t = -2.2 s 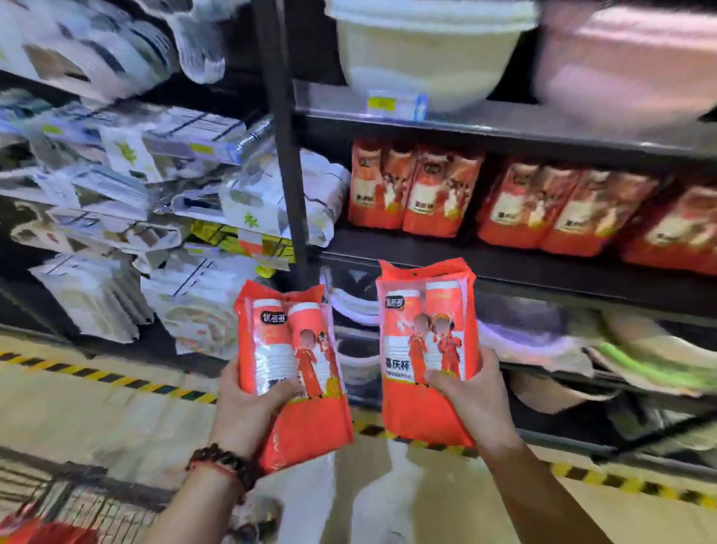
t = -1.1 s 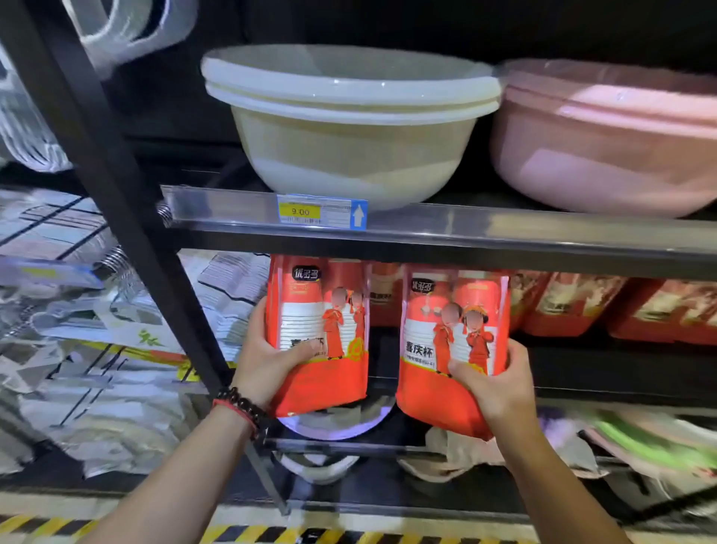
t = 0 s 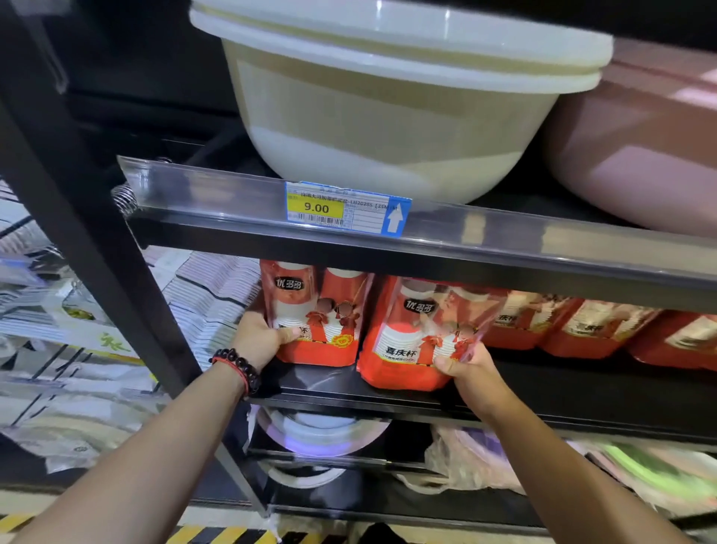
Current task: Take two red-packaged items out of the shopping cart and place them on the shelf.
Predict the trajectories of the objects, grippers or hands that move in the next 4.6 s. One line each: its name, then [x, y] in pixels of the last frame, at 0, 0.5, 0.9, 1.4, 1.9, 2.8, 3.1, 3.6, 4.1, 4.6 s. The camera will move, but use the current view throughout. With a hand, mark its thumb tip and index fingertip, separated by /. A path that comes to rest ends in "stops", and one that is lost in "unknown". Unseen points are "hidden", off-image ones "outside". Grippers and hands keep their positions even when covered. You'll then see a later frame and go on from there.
red pack of paper cups: [426, 333] [417, 326] [417, 324] [419, 324] [413, 314] stops
left hand: [300, 334]/[296, 323] [296, 330]/[294, 301] [298, 329]/[293, 321] [298, 318]/[269, 287] [285, 352]/[288, 339] outside outside unknown
right hand: [430, 361]/[430, 333] [421, 347]/[424, 340] [421, 348]/[419, 335] [422, 352]/[425, 333] [440, 362]/[458, 341] outside outside unknown

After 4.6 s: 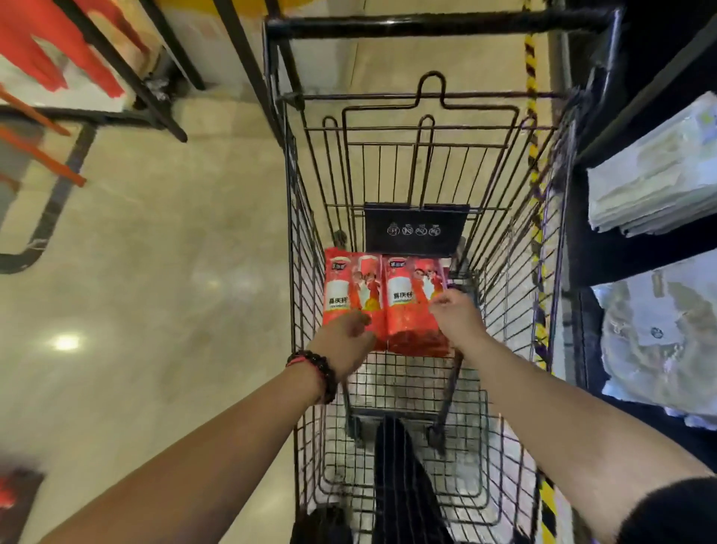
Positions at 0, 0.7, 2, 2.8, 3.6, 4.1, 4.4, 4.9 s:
red pack of paper cups: [416, 301] [416, 299] [290, 343] [300, 361] outside hidden hidden hidden
red pack of paper cups: [354, 294] [354, 294] [357, 293] [410, 332] outside hidden hidden hidden
left hand: [374, 330]/[373, 317] [371, 326]/[369, 321] [292, 352]/[265, 323] [310, 372]/[280, 340] outside unknown
right hand: [430, 303]/[426, 304] [419, 308]/[434, 315] [365, 290]/[383, 291] [399, 334]/[429, 330] outside unknown

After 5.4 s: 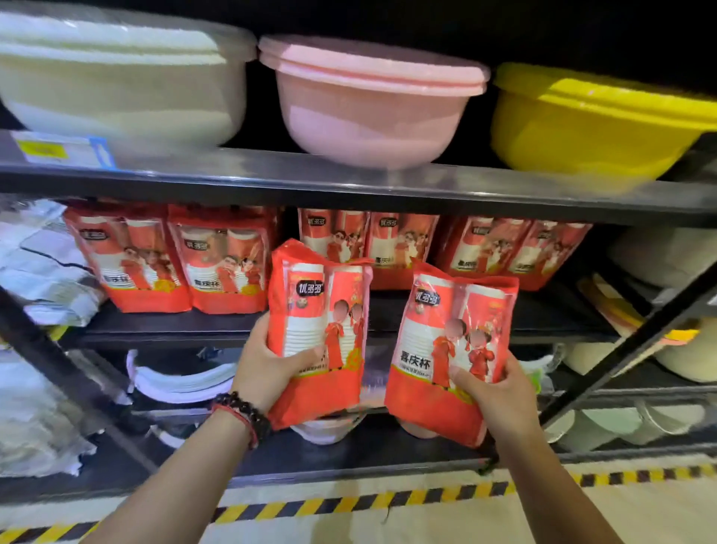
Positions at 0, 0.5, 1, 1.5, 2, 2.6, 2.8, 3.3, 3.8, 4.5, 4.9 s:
red pack of paper cups: [318, 334] [329, 265] [332, 265] [332, 267] [332, 267] [333, 265] [333, 265] [333, 265] [333, 265] hidden hidden
red pack of paper cups: [450, 351] [424, 273] [409, 269] [406, 268] [406, 267] [409, 266] [409, 266] [409, 266] [409, 266] hidden hidden
left hand: [323, 353]/[298, 316] [324, 293]/[304, 264] [317, 288]/[300, 267] [316, 293]/[311, 293] [324, 302]/[304, 285] [315, 309]/[297, 298] [307, 314]/[303, 310] [353, 364]/[353, 364] [346, 496]/[357, 499] outside unknown
right hand: [448, 367]/[470, 346] [425, 311]/[437, 285] [417, 294]/[420, 290] [409, 293]/[414, 285] [406, 301]/[417, 284] [419, 305]/[431, 292] [429, 313]/[427, 310] [404, 362]/[400, 362] [391, 447]/[392, 460] outside unknown

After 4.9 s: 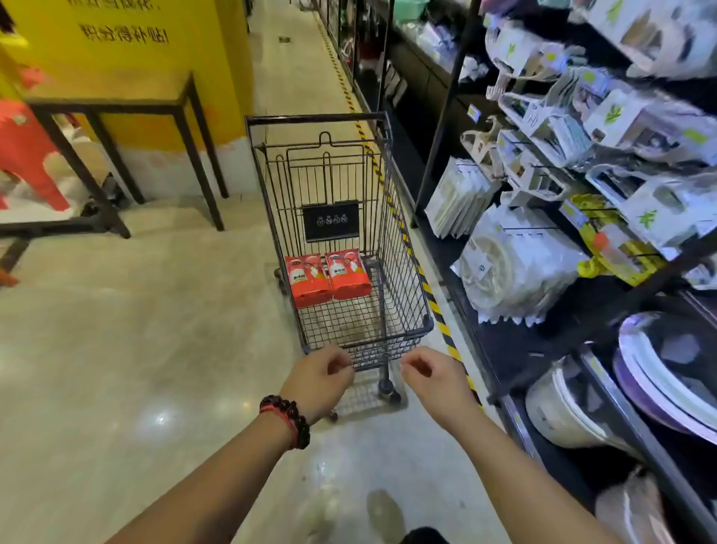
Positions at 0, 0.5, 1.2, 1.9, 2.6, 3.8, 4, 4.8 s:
red pack of paper cups: [347, 274] [347, 274] [347, 274] [347, 273] [328, 230] [256, 228] [266, 226] [329, 239]
red pack of paper cups: [307, 280] [307, 280] [307, 280] [307, 280] [307, 280] [310, 280] [318, 280] [400, 250]
left hand: [351, 367]/[354, 369] [322, 277]/[325, 275] [323, 242]/[323, 240] [319, 266]/[316, 270] [327, 223]/[315, 235] [259, 215]/[245, 219] [269, 213]/[256, 216] [330, 233]/[324, 224]
right hand: [405, 366]/[400, 369] [363, 278]/[357, 274] [355, 253]/[353, 253] [346, 280]/[357, 285] [333, 234]/[331, 239] [308, 278]/[320, 283] [314, 277]/[330, 283] [387, 252]/[415, 254]

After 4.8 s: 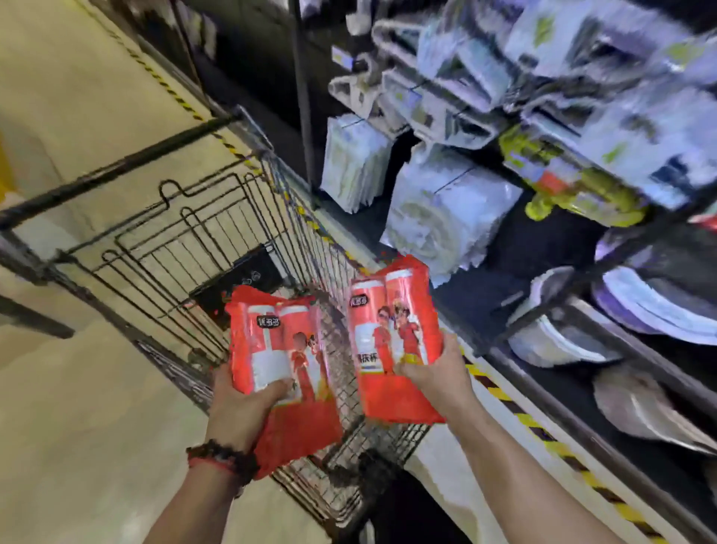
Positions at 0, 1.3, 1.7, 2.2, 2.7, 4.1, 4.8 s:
red pack of paper cups: [285, 378] outside outside outside outside outside outside
red pack of paper cups: [395, 342] hidden hidden hidden hidden outside outside
left hand: [293, 389]/[265, 361] outside outside outside outside outside outside

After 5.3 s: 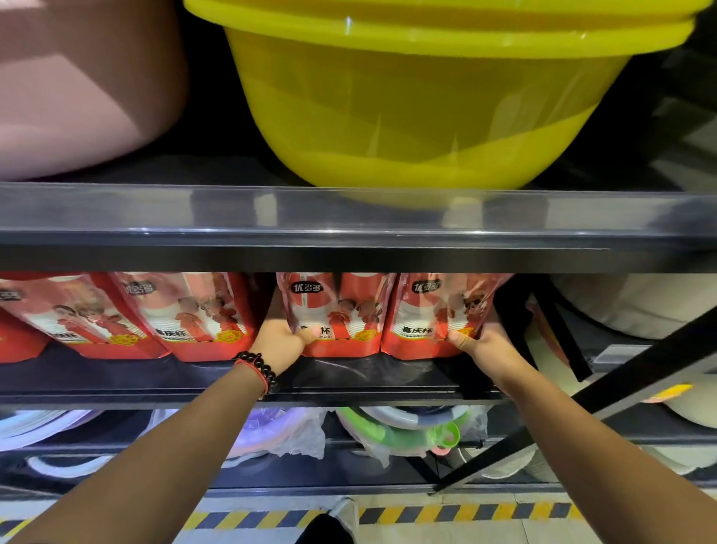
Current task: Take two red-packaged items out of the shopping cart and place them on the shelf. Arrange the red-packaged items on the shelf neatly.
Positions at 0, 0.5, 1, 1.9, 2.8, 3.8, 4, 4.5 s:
left hand: [318, 328]/[310, 333] [319, 350]/[285, 302] [318, 344]/[308, 327] [322, 344]/[319, 329] [421, 344]/[393, 341] [406, 372]/[399, 376] [375, 377]/[372, 379] [191, 359]/[176, 347]
right hand: [444, 333]/[447, 320] [457, 350]/[476, 335] [349, 355]/[368, 346] [348, 345]/[360, 347] [437, 352]/[446, 347] [465, 367]/[472, 362] [428, 381]/[427, 381] [241, 353]/[260, 330]

